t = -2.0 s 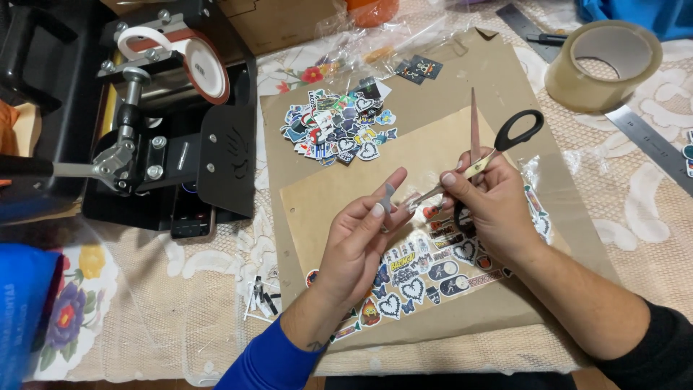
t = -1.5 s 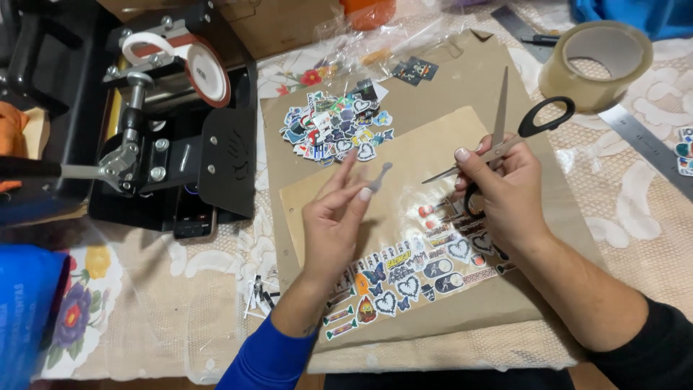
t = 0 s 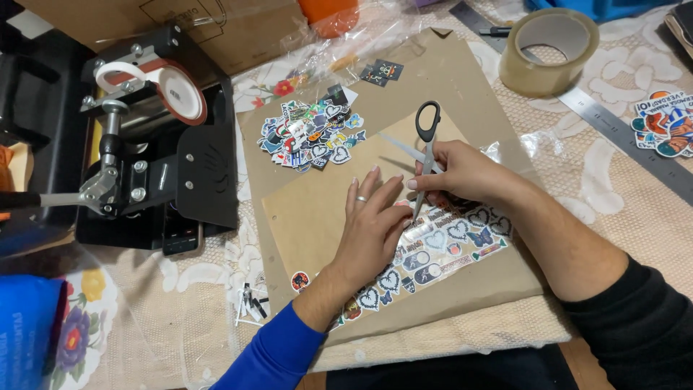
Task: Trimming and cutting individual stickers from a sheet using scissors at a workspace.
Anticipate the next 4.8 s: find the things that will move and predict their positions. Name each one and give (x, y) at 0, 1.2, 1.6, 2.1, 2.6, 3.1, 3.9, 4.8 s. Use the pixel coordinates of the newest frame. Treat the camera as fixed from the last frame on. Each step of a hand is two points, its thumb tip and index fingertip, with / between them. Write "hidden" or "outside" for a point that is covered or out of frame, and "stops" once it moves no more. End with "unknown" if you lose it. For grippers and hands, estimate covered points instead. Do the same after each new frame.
black-handled scissors: (428, 163) (428, 164) (414, 191) (419, 179) (457, 158) (455, 156) (435, 161) (432, 164)
small red sticker with white back: hidden (394, 236) (408, 233) (396, 211) (377, 199) (378, 196) (382, 196) (386, 200)
left hand: (408, 220)/(410, 215) (401, 225)/(398, 224) (404, 233)/(403, 247) (388, 216)/(391, 211) (371, 201)/(379, 195) (373, 200)/(380, 192) (381, 206)/(382, 196) (384, 209)/(383, 201)
right hand: (408, 190)/(420, 183) (404, 185)/(414, 192) (408, 229)/(413, 231) (397, 208)/(401, 207) (416, 169)/(429, 163) (417, 168)/(429, 164) (410, 167)/(416, 169) (412, 169)/(416, 169)

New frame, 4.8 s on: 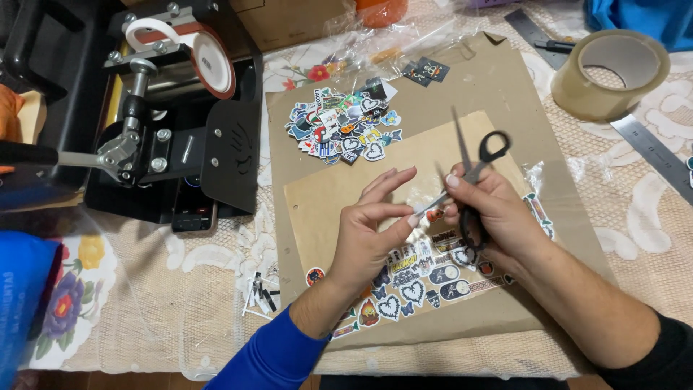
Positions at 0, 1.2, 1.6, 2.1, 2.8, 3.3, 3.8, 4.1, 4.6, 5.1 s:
black-handled scissors: (470, 178) (444, 199) (442, 199) (458, 182) (493, 166) (506, 152) (481, 153) (468, 157) stops
small red sticker with white back: (419, 209) (424, 221) (424, 222) (407, 204) (384, 186) hidden hidden hidden hidden hidden
left hand: (419, 219)/(419, 210) (426, 229)/(425, 218) (428, 232)/(429, 221) (407, 215)/(410, 206) (387, 197)/(390, 194) (348, 143)/(349, 128) (381, 163)/(379, 157) (434, 233)/(430, 214) (430, 228)/(423, 217) (432, 219)/(433, 212)
right hand: (449, 179)/(451, 180) (427, 193)/(432, 205) (429, 193)/(434, 204) (446, 180)/(442, 184) (462, 167)/(473, 167) (473, 152)/(483, 153) (460, 173)/(466, 167) (449, 182)/(455, 169) stops

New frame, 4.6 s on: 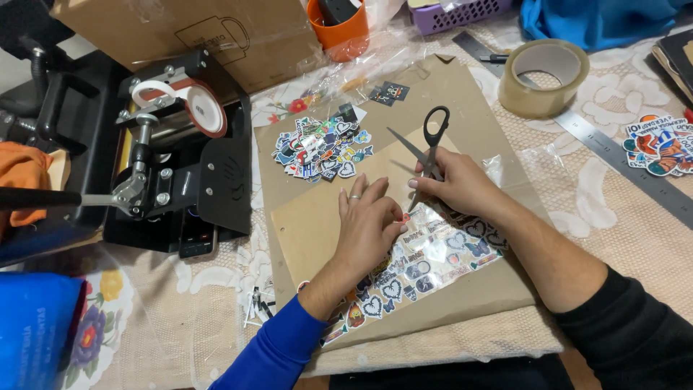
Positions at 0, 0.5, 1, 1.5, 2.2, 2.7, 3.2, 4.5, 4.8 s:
black-handled scissors: (428, 161) (430, 164) (430, 162) (432, 160) (434, 159) (411, 200) (428, 187) (446, 178) (433, 175)
small rounded red sticker with white back: (406, 218) (406, 218) (406, 218) (409, 222) (396, 214) (401, 238) (389, 207) stops
left hand: (405, 228)/(398, 219) (407, 219)/(407, 213) (407, 221)/(410, 216) (406, 220)/(408, 218) (393, 209)/(391, 212) (392, 237)/(392, 242) (378, 216)/(382, 204) (384, 216)/(391, 206) (388, 220)/(392, 210)
right hand: (414, 183)/(420, 171) (414, 184)/(422, 174) (416, 185)/(420, 170) (414, 176)/(423, 155) (416, 178)/(420, 166) (398, 231)/(405, 237) (403, 201)/(407, 200) (412, 190)/(421, 183) (415, 180)/(416, 183)

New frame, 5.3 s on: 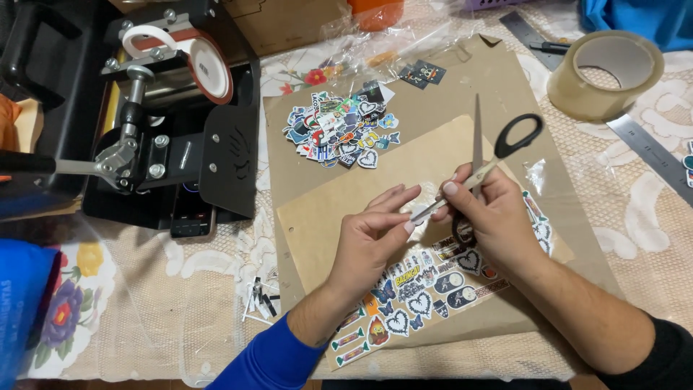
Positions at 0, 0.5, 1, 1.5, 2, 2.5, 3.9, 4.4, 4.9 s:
black-handled scissors: (476, 177) (464, 181) (453, 194) (480, 173) (502, 162) (476, 170) (514, 140) (516, 136) (504, 142)
tan sticker sheet: (415, 236) (415, 236) (415, 236) (415, 236) (415, 236) (415, 236) (407, 235) (407, 204) (407, 204)
small rounded red sticker with white back: (418, 214) (420, 216) (418, 218) (403, 206) (403, 206) (410, 209) hidden hidden hidden
left hand: (415, 225)/(419, 212) (418, 228)/(422, 215) (415, 227)/(419, 215) (396, 220)/(407, 209) (397, 215)/(408, 207) (403, 217)/(415, 207) (428, 304)/(390, 227) (426, 222)/(425, 186) (465, 195)/(466, 194)
right hand: (448, 186)/(453, 182) (444, 184)/(444, 186) (445, 178)/(439, 192) (449, 177)/(460, 176) (464, 164)/(480, 164) (446, 176)/(456, 173) (487, 159)/(494, 154) (488, 158)/(496, 154) (474, 167)/(486, 161)

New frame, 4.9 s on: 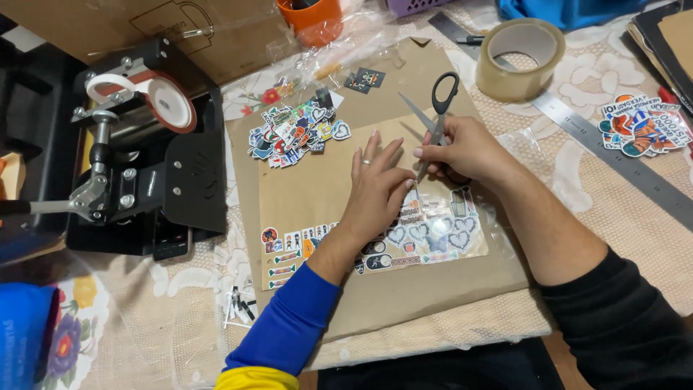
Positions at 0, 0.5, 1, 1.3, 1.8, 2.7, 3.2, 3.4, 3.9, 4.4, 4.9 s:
black-handled scissors: (436, 129) (439, 129) (439, 130) (440, 130) (399, 183) (402, 168) (426, 156) (428, 156) (425, 156) (420, 165) (404, 167)
small rectangular white-backed sticker: (410, 195) (410, 195) (410, 195) (409, 188) (383, 225) (377, 200) (352, 198) (349, 197) (349, 199) (350, 200) (356, 203)
left hand: (411, 182)/(413, 180) (413, 184)/(407, 188) (412, 186)/(407, 188) (408, 176)/(404, 179) (380, 234)/(387, 240) (342, 209)/(350, 185) (348, 201)/(359, 190) (348, 200)/(360, 190) (349, 200)/(363, 190) (352, 201)/(364, 192) (353, 204)/(365, 197)
right hand: (414, 155)/(425, 149) (418, 150)/(428, 145) (420, 151)/(430, 146) (420, 151)/(429, 147) (390, 211)/(398, 215) (385, 194)/(388, 197) (398, 169)/(406, 164) (396, 168)/(407, 162) (393, 170)/(406, 163) (385, 178)/(397, 170) (388, 174)/(390, 177)

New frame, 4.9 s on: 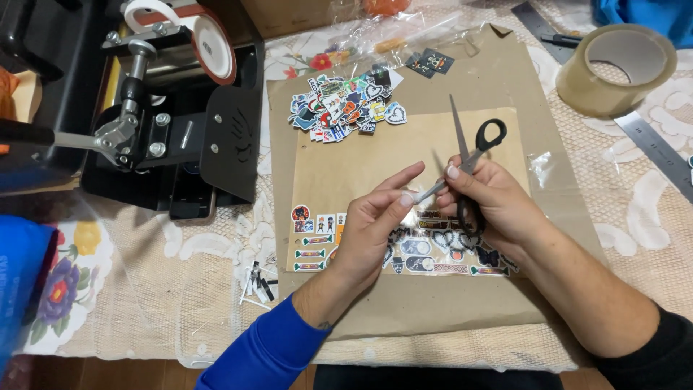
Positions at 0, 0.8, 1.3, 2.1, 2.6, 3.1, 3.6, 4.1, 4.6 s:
black-handled scissors: (467, 167) (490, 156) (502, 148) (505, 135) (490, 143) (489, 145) (469, 184) (463, 172) (518, 159)
small rectangular white-backed sticker: (417, 198) (400, 190) (396, 188) hidden hidden hidden hidden hidden hidden
small rectangular white-backed sticker: hidden hidden hidden (455, 200) (455, 200) (450, 199) (444, 223) (430, 196) (419, 189)
left hand: (414, 198)/(426, 193) (392, 186)/(406, 195) (387, 183)/(403, 189) (427, 179)/(423, 154) (449, 201)/(449, 189) (444, 196)/(441, 197) (434, 224)/(440, 232) (432, 208)/(441, 185) (414, 192)/(428, 190)
right hand: (448, 171)/(447, 175) (458, 163)/(468, 160) (470, 152)/(479, 151) (484, 153)/(495, 145) (470, 163)/(477, 158) (471, 162)/(478, 158) (455, 206)/(466, 217) (439, 194)/(440, 195) (482, 160)/(489, 160)

